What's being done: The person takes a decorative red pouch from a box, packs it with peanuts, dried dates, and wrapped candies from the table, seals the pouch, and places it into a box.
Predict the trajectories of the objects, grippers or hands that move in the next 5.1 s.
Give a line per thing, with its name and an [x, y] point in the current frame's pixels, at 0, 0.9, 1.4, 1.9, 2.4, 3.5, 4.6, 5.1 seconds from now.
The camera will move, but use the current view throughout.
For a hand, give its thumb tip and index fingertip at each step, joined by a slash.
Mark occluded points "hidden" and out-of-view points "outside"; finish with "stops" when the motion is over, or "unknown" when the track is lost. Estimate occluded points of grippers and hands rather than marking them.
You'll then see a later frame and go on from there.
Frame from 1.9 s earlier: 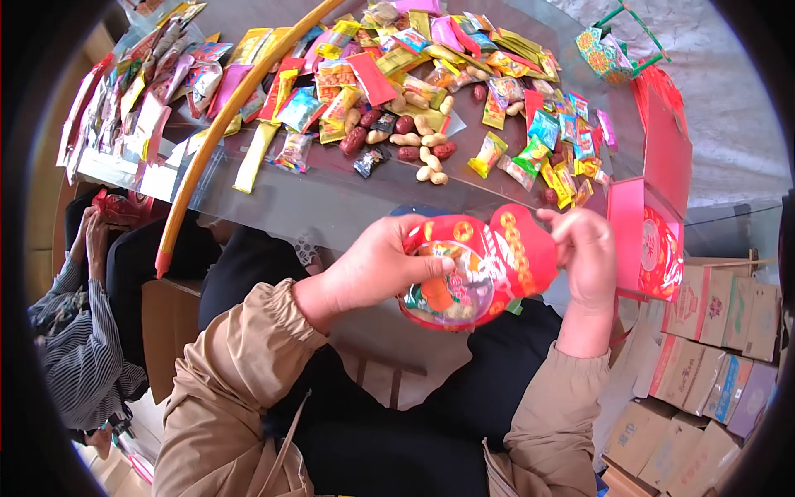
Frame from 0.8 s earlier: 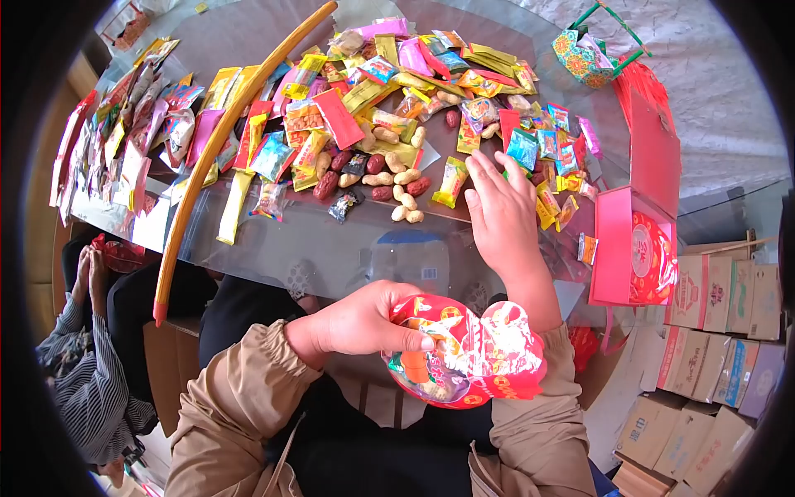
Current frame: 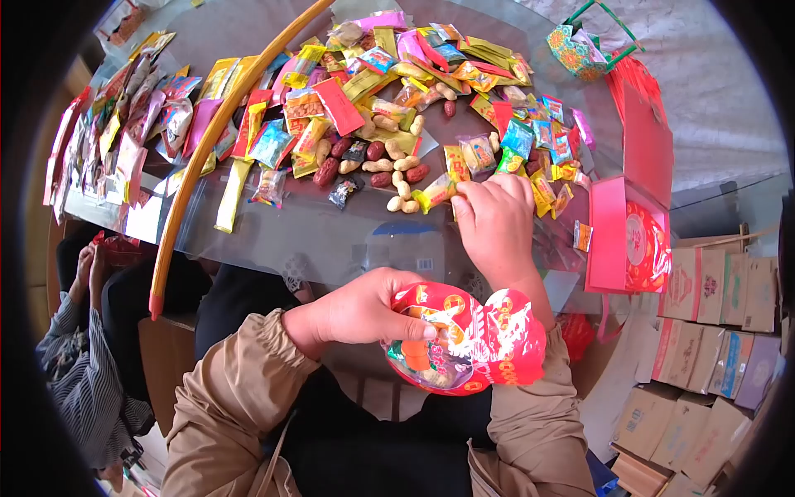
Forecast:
red decorative pouch with window: [465, 339] [449, 292] [437, 262] [439, 256] [441, 261] stops
long yellow-orange snack packet: [457, 166] [482, 162] [541, 194] [518, 201] [515, 208] hidden hidden hidden
left hand: [435, 334]/[442, 316] [421, 284]/[425, 263] [409, 254]/[406, 233] [414, 252]/[408, 234] [417, 261]/[409, 241] [422, 261]/[414, 242] [423, 260]/[415, 242] [415, 259]/[407, 242]
right hand: [460, 199]/[465, 190] [481, 162]/[495, 121] [548, 187]/[576, 133] [524, 213]/[522, 189] [512, 223]/[506, 199] [522, 228]/[509, 257] [522, 225]/[479, 233] [604, 194]/[579, 183]

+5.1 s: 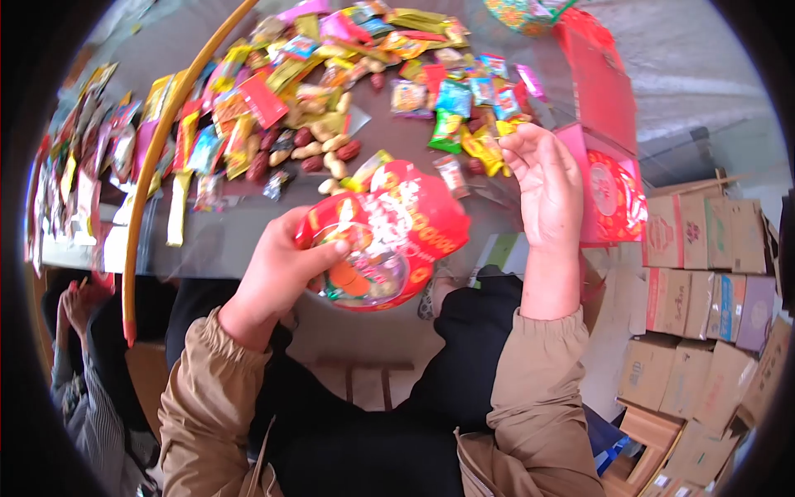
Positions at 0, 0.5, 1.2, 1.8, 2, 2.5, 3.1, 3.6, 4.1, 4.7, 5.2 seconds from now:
red decorative pouch with window: [383, 236] [388, 238] [402, 235] [410, 208] [410, 208] [409, 219] [386, 204] [382, 207] [389, 220] [387, 239] [385, 244]
long red snack packet: [434, 81] [434, 81] [434, 81] [430, 77] [432, 82] [453, 108] [478, 135] [499, 160] [486, 181] hidden hidden
left hand: [350, 239]/[343, 222] [357, 239]/[351, 224] [376, 241]/[372, 222] [375, 211]/[379, 198] [377, 209]/[379, 198] [370, 222]/[373, 193] [349, 214]/[350, 200] [349, 215]/[348, 198] [357, 224]/[352, 208] [362, 237]/[357, 225] [359, 238]/[358, 224]
right hand: [548, 136]/[518, 129] [490, 167]/[490, 156] [490, 124]/[490, 114] [418, 107]/[429, 82] [437, 106]/[439, 87] [453, 93]/[450, 86] [409, 201]/[400, 155] [539, 151]/[537, 131] [504, 172]/[499, 149] [465, 197]/[463, 183] [448, 209]/[432, 197]

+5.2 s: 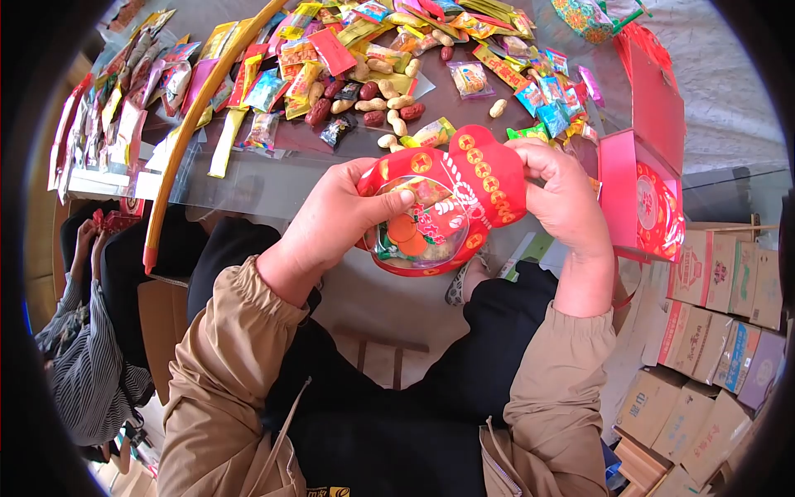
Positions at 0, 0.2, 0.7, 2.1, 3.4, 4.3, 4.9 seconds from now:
red decorative pouch with window: [440, 203] [442, 202] [437, 205] [494, 194] [642, 353] [579, 322] [574, 311]
left hand: [416, 190]/[415, 179] [413, 194]/[411, 178] [414, 188]/[416, 178] [413, 157]/[430, 181] [477, 218]/[475, 214] [474, 217]/[473, 212] [467, 220]/[466, 216]
right hand: [507, 179]/[493, 164] [521, 168]/[506, 158] [515, 167]/[507, 191] [500, 170]/[497, 153] [628, 362]/[630, 360] [570, 319]/[571, 311] [556, 321]/[562, 314]

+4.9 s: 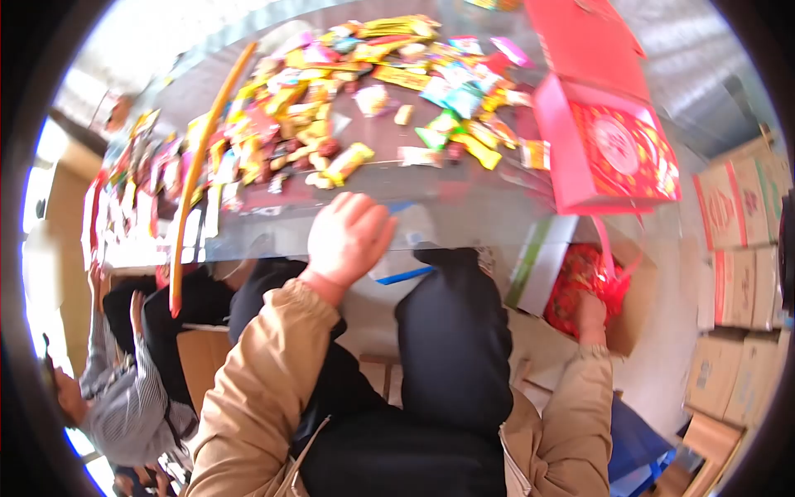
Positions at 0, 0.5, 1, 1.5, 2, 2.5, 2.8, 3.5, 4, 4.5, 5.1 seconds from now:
left hand: [387, 222]/[381, 218] [384, 226]/[369, 230] [381, 225]/[370, 228] [387, 226]/[375, 221] [388, 226]/[374, 222] [387, 226]/[373, 222] [388, 228]/[372, 222] [388, 227]/[372, 222] [389, 228]/[373, 224] [393, 225]/[380, 221] [395, 223]/[383, 218]
right hand: [573, 307]/[579, 298] [486, 255]/[473, 253] [449, 250]/[444, 248] [424, 243]/[414, 251] [419, 244]/[407, 249] [413, 245]/[401, 248] [408, 243]/[396, 244] [420, 249]/[412, 263] [473, 289]/[464, 298] [476, 297]/[473, 297] [617, 153]/[610, 140]

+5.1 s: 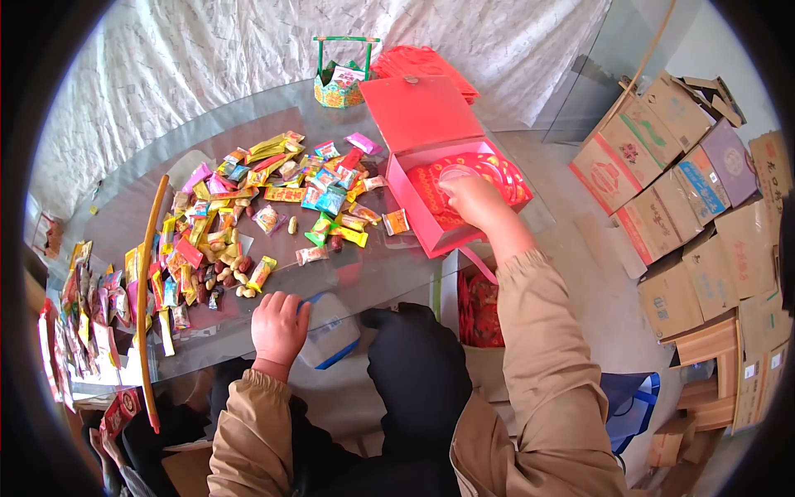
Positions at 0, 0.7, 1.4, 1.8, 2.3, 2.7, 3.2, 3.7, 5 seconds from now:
red decorative pouch with window: [470, 183] [464, 163] [320, 324] [288, 317] [277, 335] [275, 339] [278, 340] [281, 345] [275, 291]
left hand: [307, 307]/[298, 306] [307, 306]/[297, 307] [246, 296]/[275, 297] [258, 316]/[258, 316] [249, 324]/[246, 327] [249, 325]/[246, 329] [250, 324]/[247, 327] [257, 329]/[254, 330] [229, 314]/[223, 311]
right hand: [453, 194]/[446, 186] [472, 166]/[467, 156] [319, 278]/[315, 278] [270, 298]/[259, 267] [264, 318]/[246, 285] [264, 323]/[243, 281] [264, 325]/[242, 283] [270, 311]/[261, 303] [290, 288]/[286, 276]

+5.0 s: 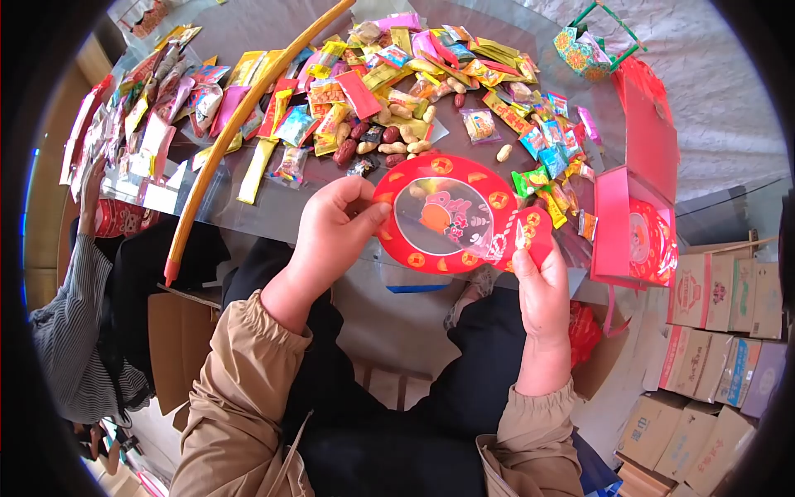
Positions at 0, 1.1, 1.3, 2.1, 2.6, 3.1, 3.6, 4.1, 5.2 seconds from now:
red decorative pouch with window: [457, 215] [492, 198] [478, 205] [465, 227] [433, 261] [421, 339] [438, 324] [444, 348] [438, 344]
yellow wrapped candy: [445, 179] [445, 179] [445, 179] [445, 179] [445, 179] [445, 179] [445, 179] [462, 188] hidden
handful of peanuts: [415, 169] [415, 169] [415, 169] [415, 169] [415, 169] [415, 169] [415, 169] [415, 169] [446, 184]
left hand: [390, 210]/[381, 200] [441, 230]/[453, 217] [446, 240]/[449, 234] [404, 215]/[398, 198] [387, 225]/[385, 224] [425, 382]/[467, 334] [449, 356]/[464, 337] [448, 366]/[461, 332] [448, 359]/[452, 321]
right hand: [519, 247]/[512, 224] [557, 283]/[551, 230] [546, 296]/[543, 237] [537, 276]/[528, 250] [496, 294]/[486, 273] [441, 368]/[453, 357] [464, 320]/[468, 313] [442, 184]/[455, 162] [435, 207]/[452, 149]

